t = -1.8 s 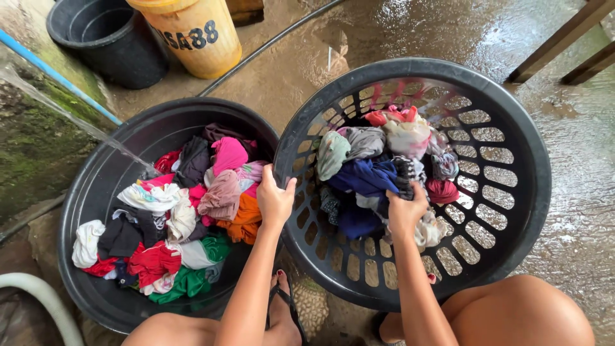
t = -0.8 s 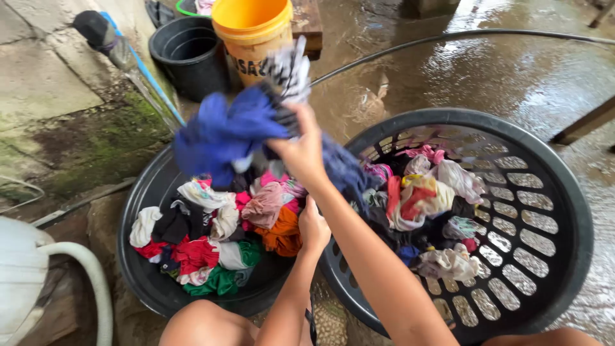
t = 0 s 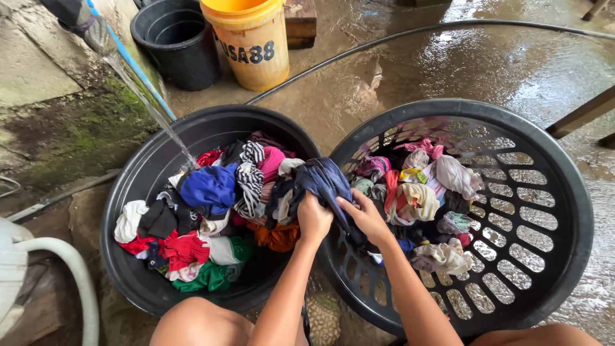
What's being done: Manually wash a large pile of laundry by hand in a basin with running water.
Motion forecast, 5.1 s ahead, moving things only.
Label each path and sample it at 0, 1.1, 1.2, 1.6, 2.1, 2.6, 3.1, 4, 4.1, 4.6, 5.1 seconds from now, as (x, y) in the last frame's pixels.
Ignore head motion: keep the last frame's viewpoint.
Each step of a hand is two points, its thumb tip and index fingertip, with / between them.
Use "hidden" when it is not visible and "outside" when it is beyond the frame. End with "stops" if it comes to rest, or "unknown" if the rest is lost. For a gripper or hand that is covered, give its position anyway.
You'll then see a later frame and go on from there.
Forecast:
black slotted laundry basket: (454, 219) (456, 214) (455, 213) (461, 207) (465, 210) (462, 212) (464, 219) (460, 211) (463, 211) (468, 212) (462, 218)
bunch of blue and striped clothes: (259, 187) (216, 186) stops
bunch of black and pale gray clothes: (371, 217) (371, 217) (371, 217) (377, 219) (391, 224) (388, 170) (256, 168) (254, 159) stops
bunch of mint, cream and gray clothes: (394, 192) (394, 192) (394, 192) (394, 192) (394, 192) (394, 192) (394, 192) (394, 192) (394, 192) (389, 195) (402, 203)
left hand: (335, 197)/(322, 187) (340, 192)/(329, 179) (340, 192)/(329, 179) (339, 191)/(328, 178) (346, 187)/(335, 173) (346, 188)/(336, 174) (343, 197)/(338, 190) (345, 187)/(335, 175) (345, 188)/(335, 176) (345, 188)/(335, 177) (346, 186)/(336, 171)
right hand: (339, 199)/(339, 195) (375, 209)/(394, 191) (365, 225)/(396, 203) (369, 244)/(390, 226) (389, 240)/(403, 232) (390, 201)/(413, 173) (285, 152)/(310, 117) (374, 209)/(397, 166) (367, 207)/(385, 163) (384, 198)/(381, 182) (415, 215)/(417, 200)

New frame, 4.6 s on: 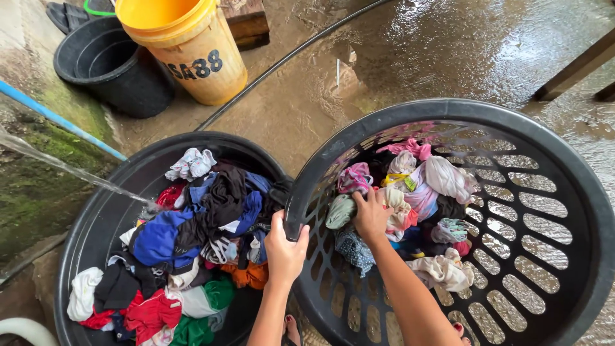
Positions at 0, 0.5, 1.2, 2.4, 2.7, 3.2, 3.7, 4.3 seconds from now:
black slotted laundry basket: (448, 235) (442, 246) (452, 254) (437, 247) (429, 243) (433, 239) stops
bunch of mint, cream and gray clothes: (367, 206) (382, 216) (266, 146) (223, 223) stops
bunch of white and pink patterned clothes: (432, 183) (432, 183) (432, 183) (432, 183) (432, 183) (417, 184) (419, 195) (429, 209)
right hand: (361, 212)/(355, 195) (395, 231)/(395, 212) (269, 152)/(283, 125) (366, 185)/(369, 176) (388, 203)/(418, 169) (398, 212)/(406, 168) (424, 201)/(424, 184) (440, 207)/(451, 194)

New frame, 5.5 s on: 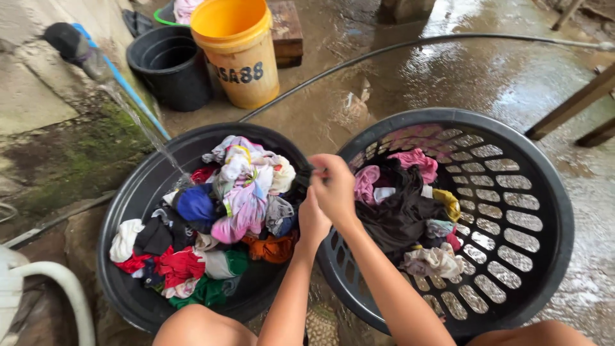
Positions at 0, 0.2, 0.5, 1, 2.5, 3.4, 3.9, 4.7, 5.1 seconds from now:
black slotted laundry basket: (444, 226) (442, 225) (441, 222) (449, 213) (445, 222) (431, 213) (430, 218) (446, 227) (439, 221)
bunch of dark brown and maroon clothes: (396, 211) (396, 211) (396, 211) (400, 197) (395, 213) (244, 224) (235, 228) (216, 229) (232, 237)
left hand: (333, 202)/(319, 187) (334, 200)/(322, 186) (333, 201)/(320, 189) (328, 205)/(318, 194) (331, 199)/(320, 187) (294, 209)/(283, 193) (310, 221)/(301, 200) (334, 207)/(321, 196) (325, 207)/(313, 195)
right hand: (318, 174)/(313, 158) (368, 180)/(371, 169) (384, 198)/(414, 169) (380, 197)/(392, 156) (404, 208)/(416, 195) (168, 218)/(163, 171) (291, 264)/(271, 199) (231, 250)/(219, 210) (348, 200)/(353, 186)

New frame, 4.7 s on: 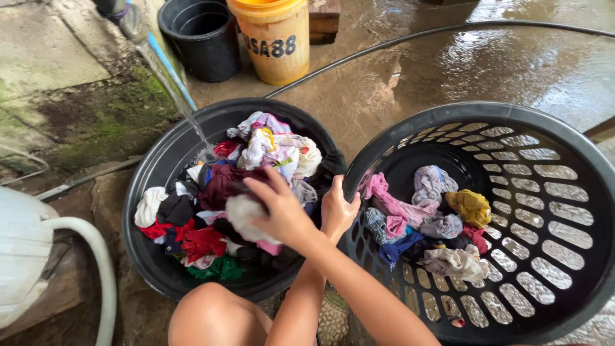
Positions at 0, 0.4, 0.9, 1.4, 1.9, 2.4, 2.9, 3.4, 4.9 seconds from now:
black slotted laundry basket: (479, 226) (471, 218) (470, 227) (474, 227) (476, 224) (480, 212) (471, 217) (473, 211) (473, 212)
bunch of dark brown and maroon clothes: (240, 200) (255, 218) stops
bunch of beige, red and charcoal clothes: (454, 250) (454, 250) (454, 250) (445, 253) (442, 257) (441, 218) (229, 161) (208, 211) (208, 211)
left hand: (359, 192)/(348, 178) (350, 190)/(339, 177) (353, 194)/(342, 181) (357, 189)/(347, 177) (363, 183)/(352, 170) (361, 181)/(351, 167) (359, 194)/(348, 180) (353, 188)/(340, 179) (346, 191)/(336, 179)
right hand: (255, 222)/(248, 180) (379, 186)/(387, 171) (417, 271)/(430, 224) (422, 268)/(430, 240) (421, 257)/(439, 245) (435, 231)/(452, 217) (237, 182)/(268, 135) (359, 179)/(363, 171) (385, 232)/(399, 214)

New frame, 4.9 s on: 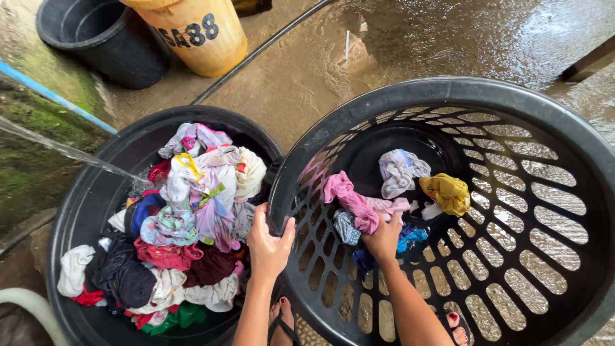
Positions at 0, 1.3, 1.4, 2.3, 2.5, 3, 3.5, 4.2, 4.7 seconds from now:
black slotted laundry basket: (442, 219) (447, 236) (450, 239) (444, 246) (436, 244) (440, 236) (438, 237) (435, 236) (439, 230)
bunch of pink and blue clothes: (367, 219) (214, 113) (154, 133) (123, 203) stops
mustard yellow garment: (446, 193) (446, 193) (446, 193) (446, 193) (446, 193) (439, 197) (425, 198) (377, 210) (364, 219)
small pale lavender garment: (402, 171) (402, 171) (402, 171) (402, 171) (402, 171) (402, 171) (402, 171) (375, 175) (363, 192)
left hand: (292, 220)/(278, 207) (315, 220)/(302, 206) (314, 217)/(293, 201) (296, 224)/(279, 207) (290, 223)/(276, 209) (290, 222)/(276, 210) (290, 222)/(276, 209) (283, 223)/(269, 209) (288, 216)/(274, 204)
right hand: (360, 233)/(372, 210) (187, 207)/(210, 148) (114, 231)/(141, 167) (356, 206)/(367, 191) (382, 209)/(403, 183) (415, 221)/(419, 193) (423, 215)/(425, 199) (378, 219)/(379, 173) (362, 238)/(360, 205)

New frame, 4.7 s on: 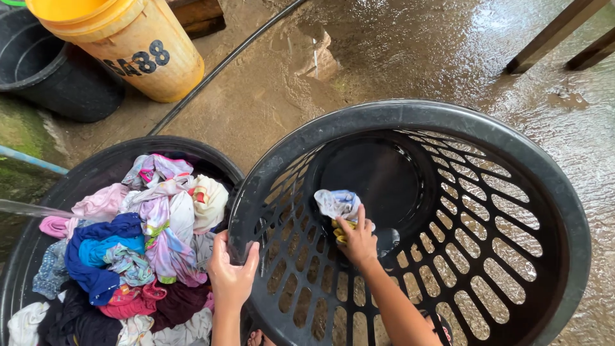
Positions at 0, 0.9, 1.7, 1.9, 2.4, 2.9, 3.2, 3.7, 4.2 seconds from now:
black slotted laundry basket: (409, 240) (414, 246) (417, 258) (424, 272) (407, 238) (404, 235) (402, 235) (432, 217) (433, 173)
mustard yellow garment: (344, 229) (365, 239) (111, 264) stops
left hand: (255, 244)/(240, 233) (261, 243)/(246, 229) (271, 253)/(259, 245) (269, 258)/(249, 248) (264, 258)/(245, 250) (268, 266)/(261, 248) (266, 270)/(261, 248) (264, 263)/(256, 249) (274, 246)/(270, 240)
right hand: (342, 250)/(336, 217) (348, 245)/(364, 214) (181, 261)/(183, 242) (298, 253)/(302, 246) (355, 287)/(367, 279) (373, 284)/(388, 274) (371, 288)/(387, 274) (391, 261)/(406, 248) (427, 209)/(447, 207)

